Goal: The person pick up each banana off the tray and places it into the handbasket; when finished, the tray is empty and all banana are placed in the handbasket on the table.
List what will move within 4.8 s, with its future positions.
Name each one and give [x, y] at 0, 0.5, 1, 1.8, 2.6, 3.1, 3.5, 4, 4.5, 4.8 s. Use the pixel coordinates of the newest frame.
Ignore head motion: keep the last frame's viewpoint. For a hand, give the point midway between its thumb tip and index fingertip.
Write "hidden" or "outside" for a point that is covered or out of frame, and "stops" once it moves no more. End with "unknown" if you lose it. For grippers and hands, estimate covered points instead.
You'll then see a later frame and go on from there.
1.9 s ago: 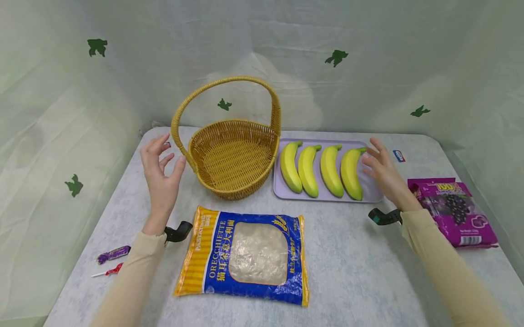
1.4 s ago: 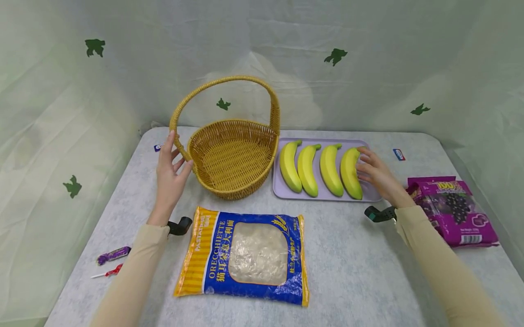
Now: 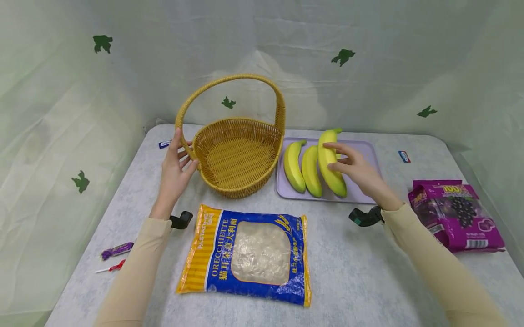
yellow banana: [327, 163] [273, 166] [238, 158] [218, 161] [217, 168] stops
right hand: [318, 155] [263, 162] [226, 152] [206, 157] [208, 168] [225, 151] [270, 144] [325, 152] [337, 159] [330, 162]

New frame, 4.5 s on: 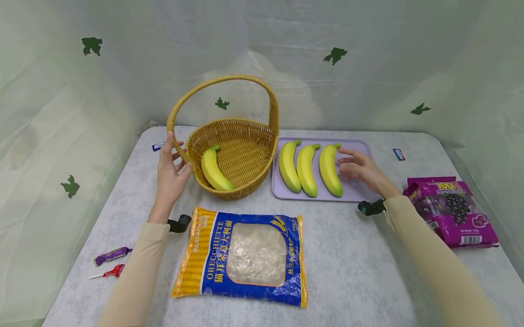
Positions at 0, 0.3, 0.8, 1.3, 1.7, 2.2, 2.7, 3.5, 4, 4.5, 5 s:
yellow banana: [327, 169] [327, 169] [327, 168] [321, 166] [292, 165] [253, 166] [228, 161] stops
right hand: [332, 158] [325, 161] [316, 160] [311, 157] [284, 157] [244, 160] [217, 154] [214, 161] [215, 163] [231, 147] [284, 142]

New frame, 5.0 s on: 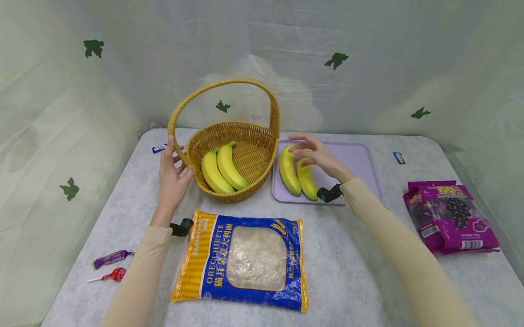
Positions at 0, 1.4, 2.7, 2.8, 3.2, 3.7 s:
yellow banana: [305, 174] [305, 172] [271, 168] [265, 166] [247, 159] [240, 154]
right hand: [284, 145] [294, 161] [259, 157] [253, 156] [234, 149] [227, 146]

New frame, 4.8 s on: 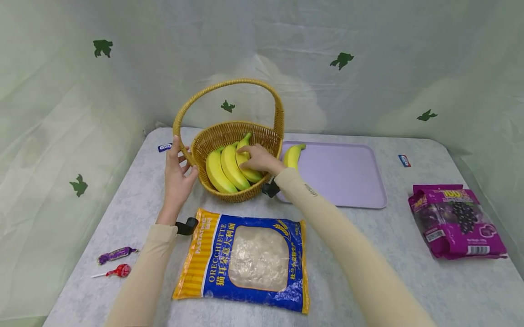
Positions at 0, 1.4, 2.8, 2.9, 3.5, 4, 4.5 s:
yellow banana: [292, 158] [292, 158] [293, 168] [292, 167] [270, 164] [255, 148] [256, 148]
right hand: [231, 158] [288, 163] [284, 159] [283, 158] [260, 157] [245, 146] [244, 147]

